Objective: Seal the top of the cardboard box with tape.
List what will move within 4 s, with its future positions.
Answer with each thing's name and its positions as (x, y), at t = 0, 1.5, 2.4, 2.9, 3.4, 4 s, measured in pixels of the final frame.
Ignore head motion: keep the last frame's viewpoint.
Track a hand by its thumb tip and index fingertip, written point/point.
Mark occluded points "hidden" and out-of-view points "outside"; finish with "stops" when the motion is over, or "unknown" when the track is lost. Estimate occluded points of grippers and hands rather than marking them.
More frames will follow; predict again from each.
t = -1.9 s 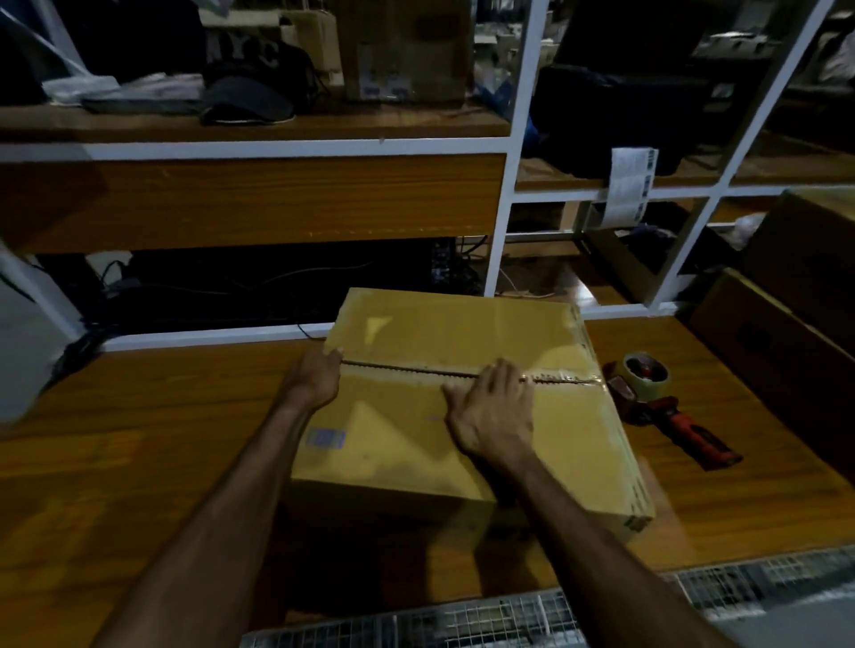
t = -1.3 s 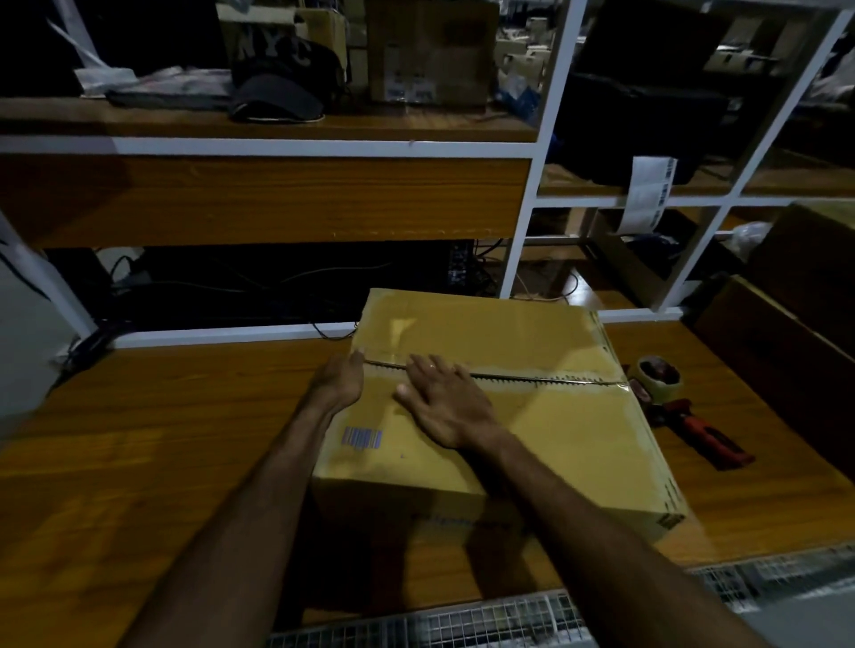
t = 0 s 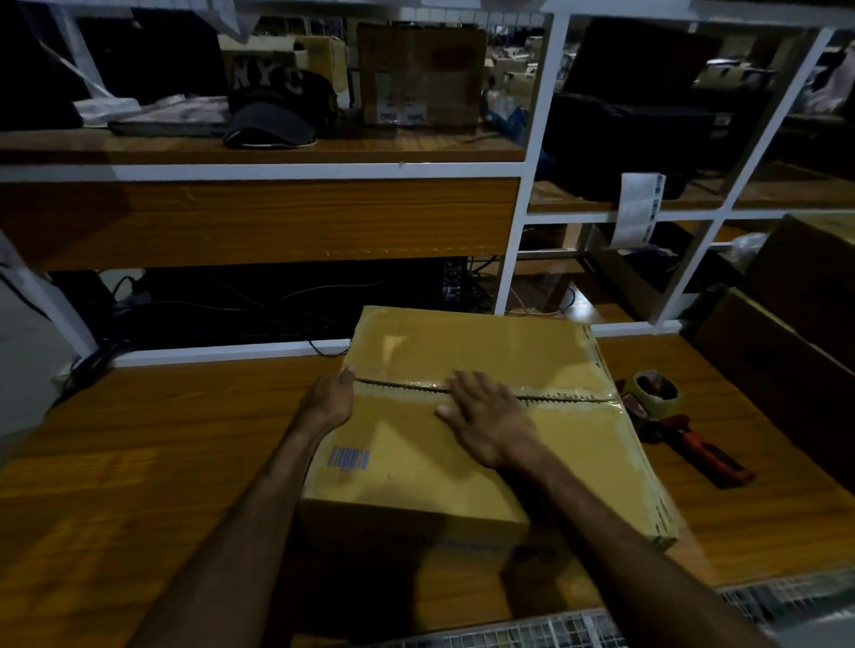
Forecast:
tan cardboard box with blue logo: (478, 428) (482, 456) (483, 445) (478, 436) stops
red and black tape dispenser: (671, 424) (671, 424) (671, 424) (659, 414) (658, 407) (690, 369)
left hand: (352, 363)/(345, 400) (529, 596)/(535, 501) (637, 521)/(600, 474) (669, 445)/(638, 417) (656, 397)/(630, 395) (672, 357)/(666, 418)
right hand: (441, 404)/(450, 372) (630, 427)/(629, 409) (665, 475)/(646, 455) (675, 443)/(661, 419) (669, 437)/(660, 408) (682, 417)/(688, 394)

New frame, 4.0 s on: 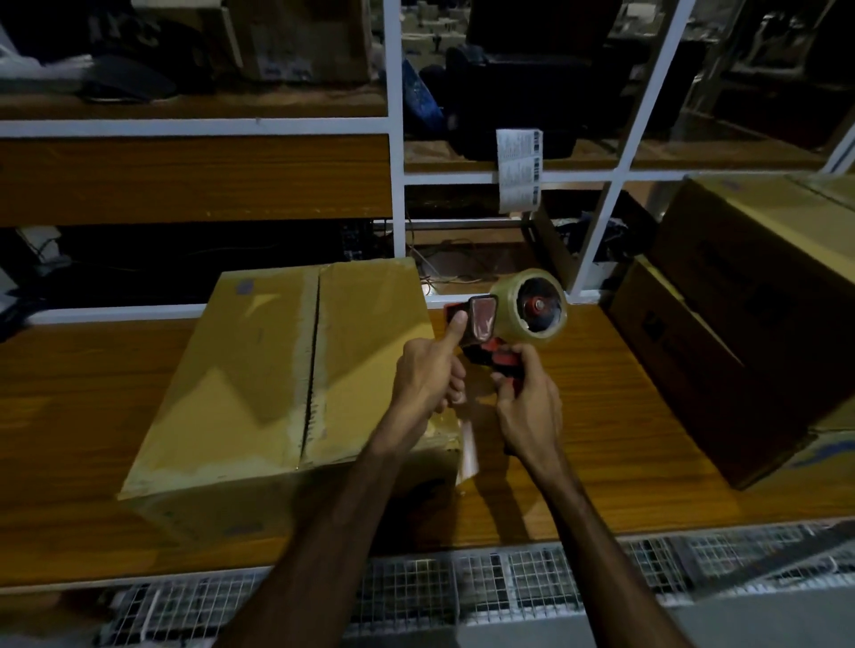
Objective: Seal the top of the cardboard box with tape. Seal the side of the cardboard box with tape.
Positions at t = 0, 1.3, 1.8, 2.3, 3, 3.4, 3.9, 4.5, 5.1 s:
red and black tape dispenser: (508, 327) (266, 353) (158, 393) (166, 398) (201, 412) (199, 414) (184, 417) (330, 398) (488, 389)
left hand: (462, 312)/(464, 374) (166, 405)/(156, 431) (73, 477)/(51, 505) (101, 494)/(82, 522) (146, 502)/(139, 528) (149, 543)/(132, 503) (135, 503)/(138, 475) (134, 511)/(137, 481) (162, 530)/(166, 480)
right hand: (497, 375)/(500, 352) (275, 415)/(274, 389) (227, 446)/(193, 425) (241, 440)/(200, 419) (262, 447)/(232, 422) (262, 443)/(231, 424) (261, 446)/(227, 416) (393, 426)/(371, 385) (513, 432)/(505, 407)

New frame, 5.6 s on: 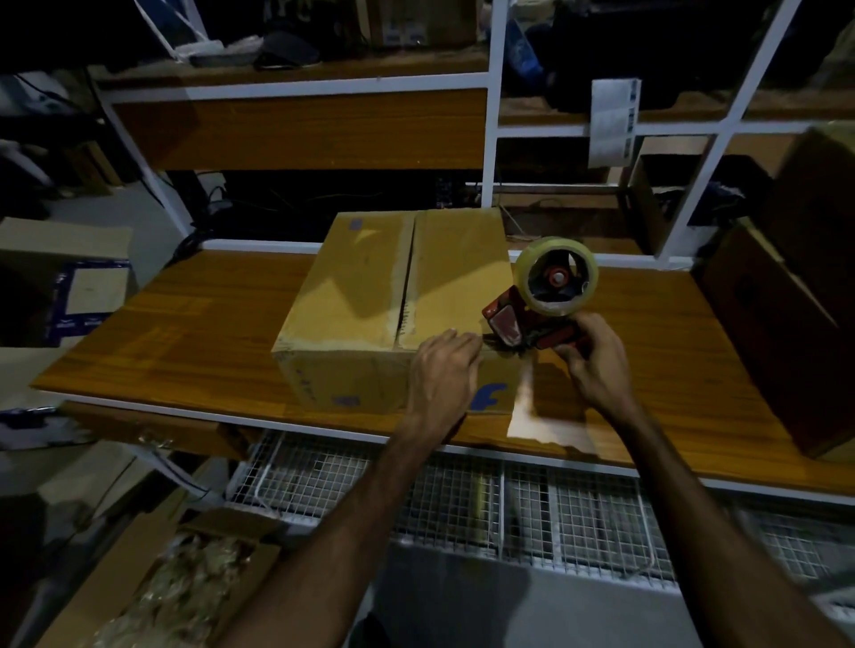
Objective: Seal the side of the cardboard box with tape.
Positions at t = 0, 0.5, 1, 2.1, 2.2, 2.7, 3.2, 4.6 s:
red and black tape dispenser: (542, 302) (574, 302) (605, 333) (593, 356) (589, 353) (599, 364) stops
right hand: (562, 348)/(558, 320) (597, 348)/(591, 323) (652, 358)/(632, 333) (605, 387)/(606, 355) (598, 385)/(601, 359) (539, 365)/(531, 359) (555, 335)/(545, 333) (531, 375)/(531, 367)

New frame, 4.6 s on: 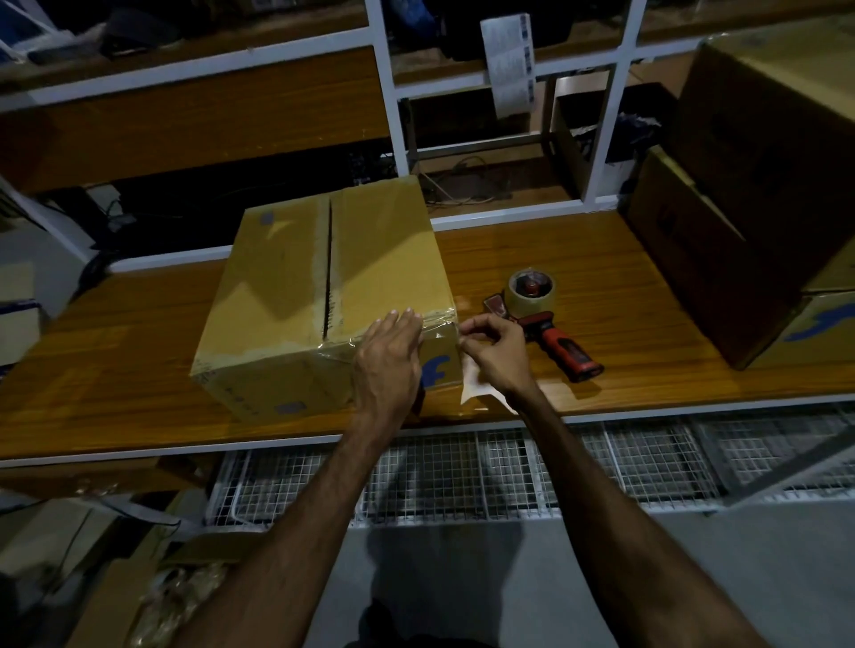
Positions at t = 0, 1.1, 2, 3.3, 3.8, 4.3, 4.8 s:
left hand: (413, 336)/(413, 316) (414, 337)/(414, 317) (413, 338)/(413, 314) (187, 397)/(198, 346) (198, 391)/(205, 358) (209, 384)/(212, 356) (216, 384)/(218, 375)
right hand: (466, 345)/(465, 337) (451, 359)/(452, 356) (453, 331)/(446, 323) (396, 334)/(389, 336) (286, 328)/(270, 329) (263, 345)/(258, 349) (254, 347)/(255, 352)

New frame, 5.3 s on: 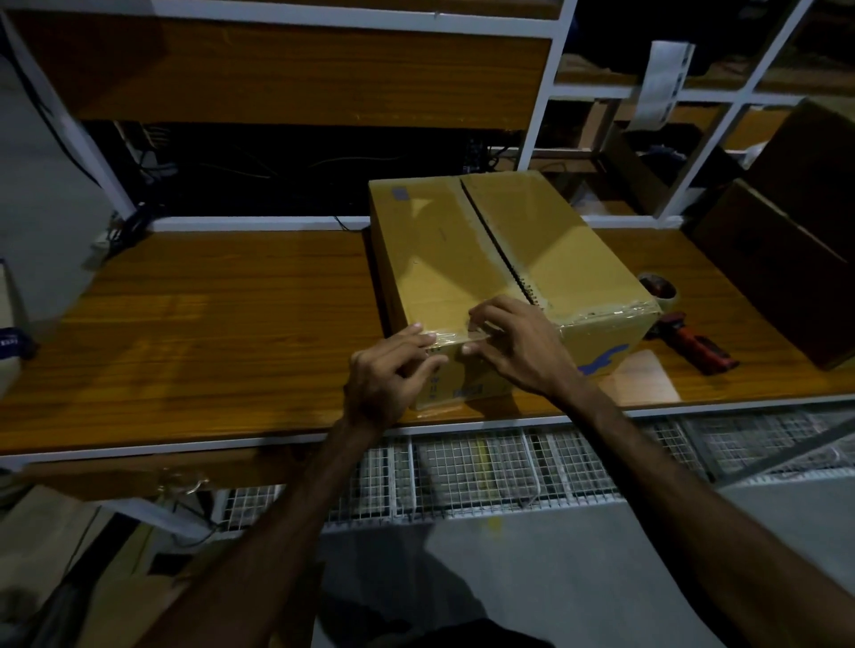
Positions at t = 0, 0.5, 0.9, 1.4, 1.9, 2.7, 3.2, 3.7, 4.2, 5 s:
tan cardboard box with blue logo: (500, 287) (500, 287) (500, 287) (507, 286) (471, 290) (418, 286) (419, 279) (388, 275) (389, 278) (505, 292)
left hand: (437, 359)/(428, 348) (432, 348)/(414, 359) (426, 348)/(410, 367) (418, 349)/(428, 340) (406, 352)/(395, 329) (496, 354)/(478, 341) (432, 364)/(432, 312) (319, 340)/(329, 285) (507, 364)/(479, 326) (403, 382)/(427, 335)
right hand: (461, 343)/(472, 329) (533, 338)/(544, 328) (618, 323)/(629, 314) (639, 300)/(649, 290) (592, 343)/(592, 347) (523, 233)/(536, 232) (542, 261)/(562, 265) (466, 346)/(470, 356) (509, 228)/(516, 234) (633, 335)/(630, 310)

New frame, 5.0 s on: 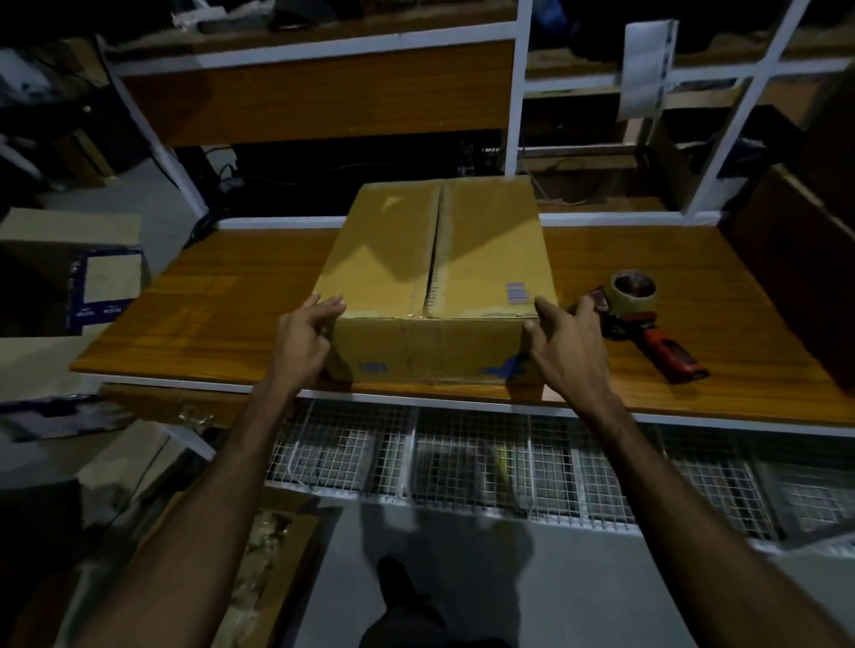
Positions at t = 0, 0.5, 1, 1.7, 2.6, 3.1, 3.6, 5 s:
red and black tape dispenser: (639, 322) (627, 307) (615, 308) (618, 265) (519, 242) (460, 233) (334, 250) (383, 253)
left hand: (312, 344)/(341, 308) (441, 322)/(428, 299) (433, 315)/(428, 294) (508, 266)/(513, 294) (424, 281)/(443, 289) (383, 296)/(391, 297) (292, 314)/(284, 310) (321, 340)/(328, 349)
right hand: (529, 321)/(542, 298) (636, 348)/(645, 325) (609, 344)/(611, 324) (580, 322)/(605, 289) (487, 305)/(504, 270) (444, 304)/(441, 268) (368, 302)/(341, 271) (415, 296)/(392, 268)

